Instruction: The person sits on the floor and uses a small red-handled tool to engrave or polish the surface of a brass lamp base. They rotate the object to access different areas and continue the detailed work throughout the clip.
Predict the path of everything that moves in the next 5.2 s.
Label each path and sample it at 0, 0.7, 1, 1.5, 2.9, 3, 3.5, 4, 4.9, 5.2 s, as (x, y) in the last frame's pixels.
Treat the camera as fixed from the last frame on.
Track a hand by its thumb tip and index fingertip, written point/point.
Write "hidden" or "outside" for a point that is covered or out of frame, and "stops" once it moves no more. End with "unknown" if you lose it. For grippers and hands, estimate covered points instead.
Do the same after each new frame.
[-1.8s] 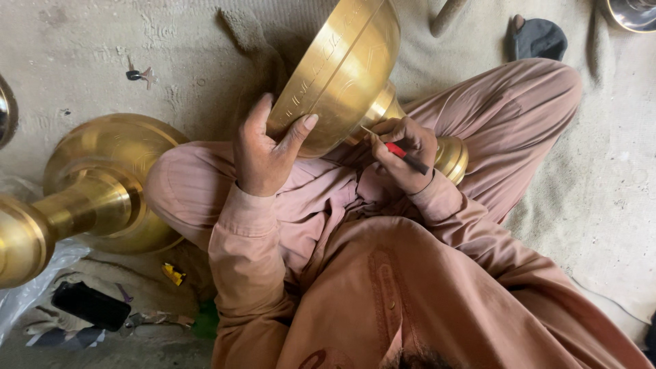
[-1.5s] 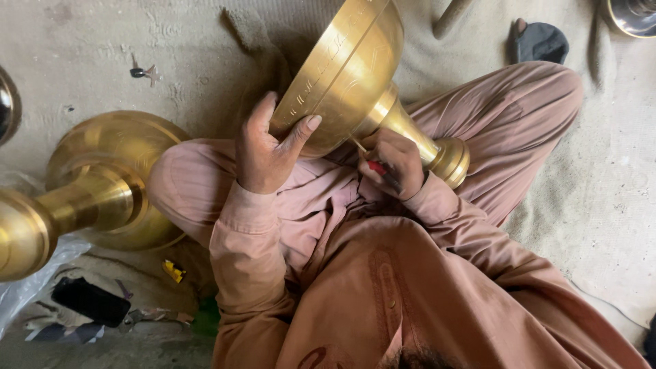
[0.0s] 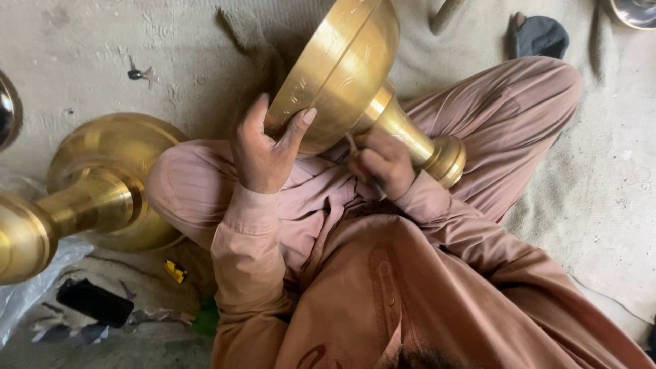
engraved brass lamp base: (359, 88) (359, 86) (358, 87) (358, 90) (360, 88) (358, 88) (360, 92) (359, 89) (334, 77) (305, 67)
red-handled engraving tool: (363, 164) (417, 132) (408, 143) (398, 154) (379, 158) (361, 168) (415, 133) (391, 156) (486, 142) (512, 89)
left hand: (311, 110)/(292, 106) (313, 114)/(297, 108) (313, 115)/(296, 110) (314, 113)/(296, 109) (314, 107)/(295, 106) (315, 108)/(296, 104) (316, 110)/(294, 107) (317, 108)/(297, 106) (259, 79)/(245, 83) (211, 64)/(201, 68)
right hand: (353, 162)/(359, 159) (394, 116)/(403, 123) (385, 129)/(398, 136) (377, 138)/(388, 143) (356, 153)/(367, 157) (351, 165)/(360, 156) (392, 118)/(402, 125) (373, 144)/(388, 148) (466, 119)/(474, 125) (483, 68)/(496, 72)

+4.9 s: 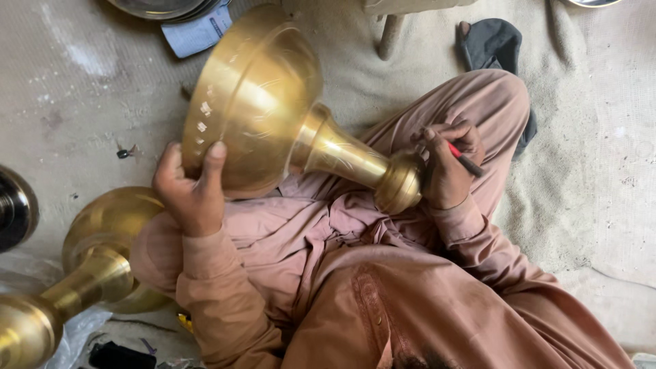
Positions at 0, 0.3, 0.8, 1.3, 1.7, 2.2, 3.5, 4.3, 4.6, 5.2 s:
engraved brass lamp base: (289, 125) (265, 118) (228, 117) (217, 124) (223, 135) (226, 127) (257, 120) (266, 124) (266, 127) (270, 133)
red-handled engraving tool: (455, 153) (460, 104) (340, 143) (274, 228) (240, 278) (256, 222) (251, 188) (266, 191) (278, 202) (301, 234)
left hand: (217, 144)/(209, 148) (175, 138)/(171, 141) (166, 140)/(123, 123) (212, 235)/(181, 195) (171, 235)/(153, 221) (172, 224)/(156, 207) (200, 205)/(192, 181) (202, 206)/(194, 182) (199, 206)/(193, 182) (195, 203)/(190, 180)
right hand: (431, 134)/(440, 138) (428, 89)/(441, 90) (302, 138)/(320, 136) (245, 239)/(256, 231) (221, 298)/(229, 289) (242, 237)/(235, 231) (246, 203)/(247, 192) (252, 206)/(260, 197) (266, 216)/(278, 206) (287, 243)/(298, 232)

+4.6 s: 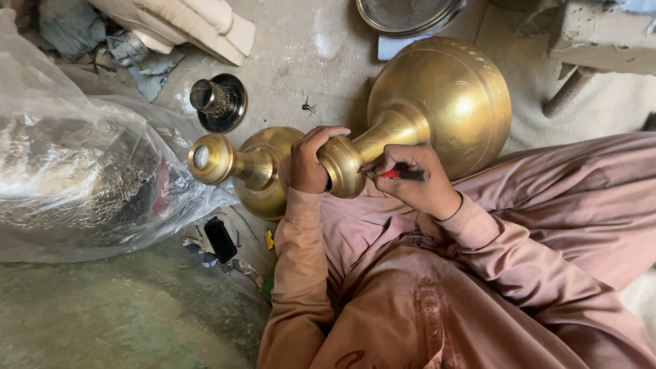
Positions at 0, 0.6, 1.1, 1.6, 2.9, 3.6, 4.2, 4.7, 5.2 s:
engraved brass lamp base: (415, 117) (415, 122) (417, 124) (421, 116) (415, 123) (396, 112) (409, 124) (407, 110) (410, 114)
red-handled engraving tool: (392, 174) (393, 212) (397, 221) (391, 158) (398, 208) (500, 164) (544, 93) (372, 154) (374, 158)
left hand: (338, 148)/(346, 129) (338, 145)/(345, 127) (341, 148)/(353, 127) (348, 152)/(351, 130) (340, 151)/(347, 132) (300, 137)/(310, 127) (320, 154)/(323, 141) (327, 155)/(330, 140) (333, 154)/(335, 141)
right hand: (377, 180)/(390, 177) (379, 210)/(391, 209) (382, 227)/(388, 228) (375, 165)/(386, 162) (384, 211)/(391, 209) (477, 154)/(491, 157) (511, 86)/(526, 90) (361, 163)/(366, 156) (365, 170)/(371, 162)

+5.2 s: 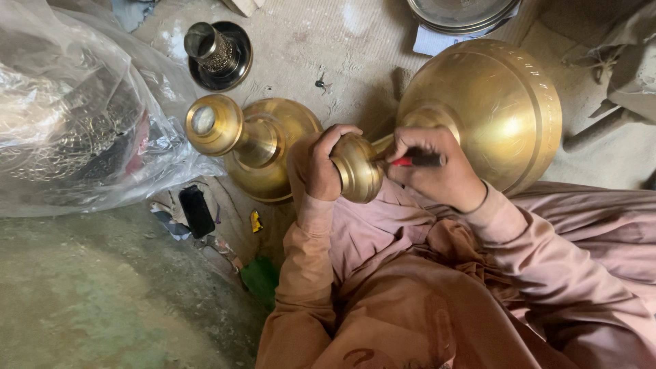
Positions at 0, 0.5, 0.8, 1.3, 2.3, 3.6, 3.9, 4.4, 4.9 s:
engraved brass lamp base: (446, 121) (444, 130) (444, 132) (453, 130) (461, 111) (452, 136) (451, 136) (446, 126) (434, 120)
red-handled engraving tool: (403, 162) (407, 204) (405, 215) (436, 206) (414, 157) (424, 227) (421, 239) (472, 210) (554, 173)
left hand: (352, 147)/(357, 133) (347, 143)/(357, 134) (346, 142)/(356, 131) (375, 160)/(378, 134) (379, 173)/(372, 147) (367, 165)/(369, 149) (365, 161)/(371, 146) (343, 142)/(356, 128) (326, 134)/(337, 121)
right hand: (389, 173)/(399, 166) (393, 207)/(398, 204) (392, 214)/(397, 209) (421, 207)/(428, 209) (397, 175)/(408, 161) (412, 231)/(416, 229) (406, 235)/(422, 239) (453, 193)/(461, 200) (535, 161)/(543, 170)

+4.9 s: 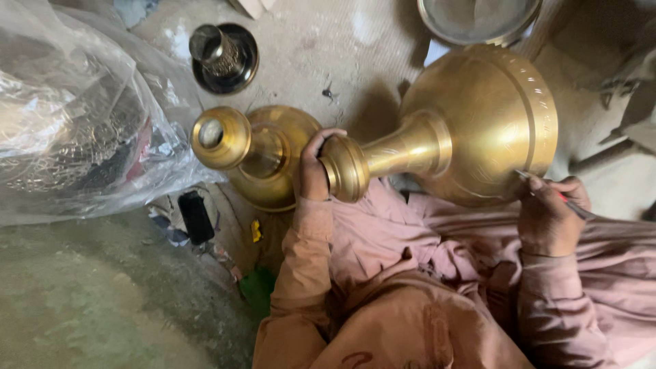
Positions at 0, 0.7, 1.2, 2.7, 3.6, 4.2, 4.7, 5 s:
engraved brass lamp base: (443, 138) (467, 138) (478, 132) (478, 142) (487, 138) (483, 150) (483, 161) (492, 162)
red-handled engraving tool: (560, 197) (503, 169) (460, 178) (455, 184) (513, 174) (488, 198) (600, 221) (647, 227)
left hand: (333, 147)/(344, 134) (387, 170)/(395, 148) (394, 171)/(400, 149) (386, 152)/(395, 137) (397, 145)/(426, 117) (407, 205)/(419, 165) (496, 288)/(498, 220) (516, 288)/(557, 238)
right hand: (541, 183)/(549, 193) (489, 171)/(491, 166) (439, 185)/(453, 181) (432, 186)/(443, 186) (488, 164)/(502, 168) (469, 182)/(480, 187) (580, 195)/(592, 207) (629, 204)/(641, 217)

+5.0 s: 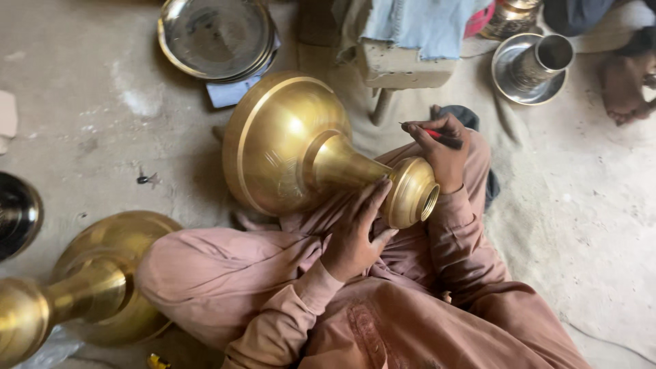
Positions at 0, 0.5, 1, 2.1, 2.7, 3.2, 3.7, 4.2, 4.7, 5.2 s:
engraved brass lamp base: (313, 154) (316, 157) (322, 156) (330, 136) (324, 148) (315, 167) (316, 161) stops
red-handled engraving tool: (432, 134) (435, 133) (440, 141) (450, 126) (453, 148) (429, 204) (420, 209) (420, 208) (418, 214) (419, 218)
left hand: (395, 233)/(387, 180) (396, 230)/(393, 177) (398, 223)/(399, 161) (393, 200)/(397, 136) (392, 219)/(391, 152) (382, 219)/(370, 167) (375, 204)/(371, 163) (376, 201)/(371, 159) stops
right hand: (413, 126)/(424, 130) (415, 122)/(428, 125) (423, 132)/(434, 135) (439, 111)/(444, 108) (438, 143)/(445, 139) (417, 204)/(418, 195) (412, 208)/(413, 201) (411, 210)/(412, 201) (410, 214)/(411, 206) (406, 216)/(411, 206)

